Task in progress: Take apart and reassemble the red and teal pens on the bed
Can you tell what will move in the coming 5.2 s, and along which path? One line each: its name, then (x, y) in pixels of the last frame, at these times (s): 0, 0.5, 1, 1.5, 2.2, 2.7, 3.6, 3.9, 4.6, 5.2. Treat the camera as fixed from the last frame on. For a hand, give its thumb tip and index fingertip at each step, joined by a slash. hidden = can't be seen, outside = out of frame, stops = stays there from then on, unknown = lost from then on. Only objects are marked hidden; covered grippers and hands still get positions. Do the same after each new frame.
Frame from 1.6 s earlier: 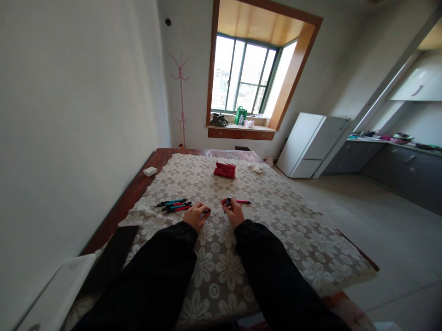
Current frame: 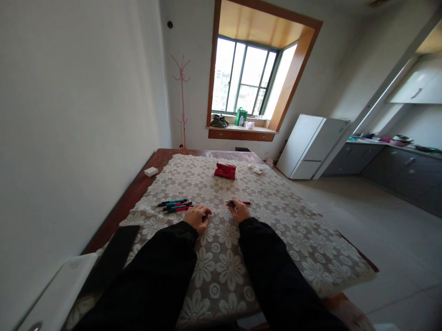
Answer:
teal pen barrel: (232, 204) (233, 203) (227, 209) (226, 211) (224, 207) (221, 212) stops
right hand: (230, 208)/(227, 206) (230, 204)/(228, 203) (226, 211)/(223, 209) (227, 212)/(222, 210) (223, 211)/(221, 210) (225, 213)/(219, 210) (226, 210)/(222, 210) (224, 215)/(220, 215) (225, 212)/(223, 212) (227, 212)/(225, 212)

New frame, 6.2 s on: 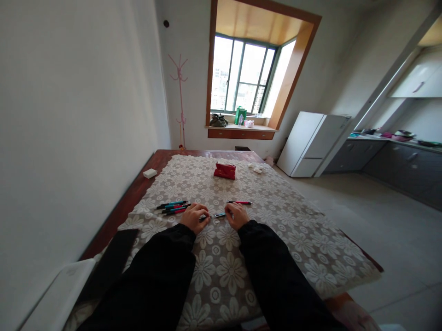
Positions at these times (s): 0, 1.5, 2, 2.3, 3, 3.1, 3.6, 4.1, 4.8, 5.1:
left hand: (208, 218)/(209, 218) (208, 217)/(209, 218) (209, 218)/(210, 218) (206, 215)/(210, 210) (208, 219)/(210, 217) (208, 219)/(211, 217) (205, 212)/(208, 209) (205, 214)/(209, 211) (206, 216)/(210, 213) (207, 216)/(211, 214)
right hand: (228, 213)/(226, 214) (226, 213)/(225, 214) (221, 217)/(218, 218) (224, 213)/(222, 214) (225, 213)/(222, 214) (223, 214)/(220, 215) (226, 207)/(223, 207) (222, 214)/(220, 214) (224, 210)/(223, 211) (224, 210)/(222, 211)

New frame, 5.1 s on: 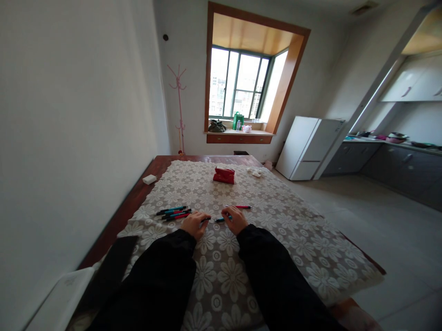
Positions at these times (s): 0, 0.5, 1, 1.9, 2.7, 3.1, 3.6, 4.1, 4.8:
right hand: (224, 215)/(222, 216) (222, 215)/(221, 214) (220, 217)/(220, 216) (220, 216)/(220, 216) (219, 218)/(219, 217) (220, 219)/(218, 218) (219, 219)/(217, 219) stops

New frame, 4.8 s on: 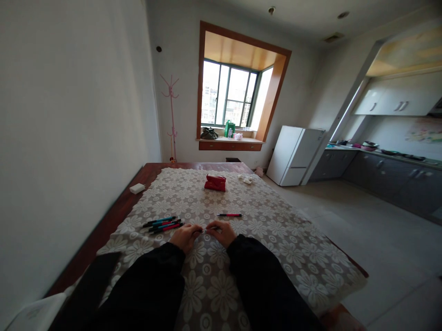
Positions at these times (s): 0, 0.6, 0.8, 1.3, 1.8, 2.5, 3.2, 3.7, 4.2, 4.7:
teal pen barrel: (213, 230) (213, 230) (215, 227) (225, 215) (224, 214) (220, 217) (217, 218) (207, 224) stops
right hand: (207, 231)/(206, 229) (215, 232)/(210, 219) (216, 230)/(213, 226) (224, 216)/(223, 212) (232, 210)/(236, 210) (228, 213)/(231, 211) (224, 214)/(228, 212) (214, 222)/(216, 219) (215, 221)/(220, 232) (214, 223)/(215, 225)

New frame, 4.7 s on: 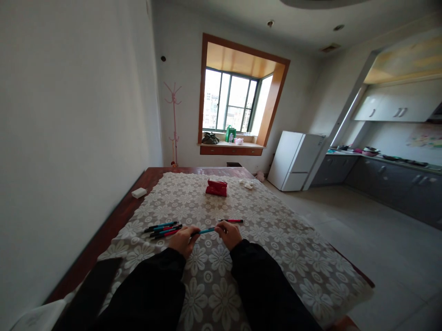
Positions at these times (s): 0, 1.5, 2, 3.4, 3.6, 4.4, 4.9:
left hand: (197, 235)/(200, 233) (190, 223)/(189, 226) (190, 223)/(187, 235) unknown
right hand: (215, 228)/(216, 231) (221, 222)/(221, 232) (220, 222)/(220, 232) (218, 227)/(216, 226) stops

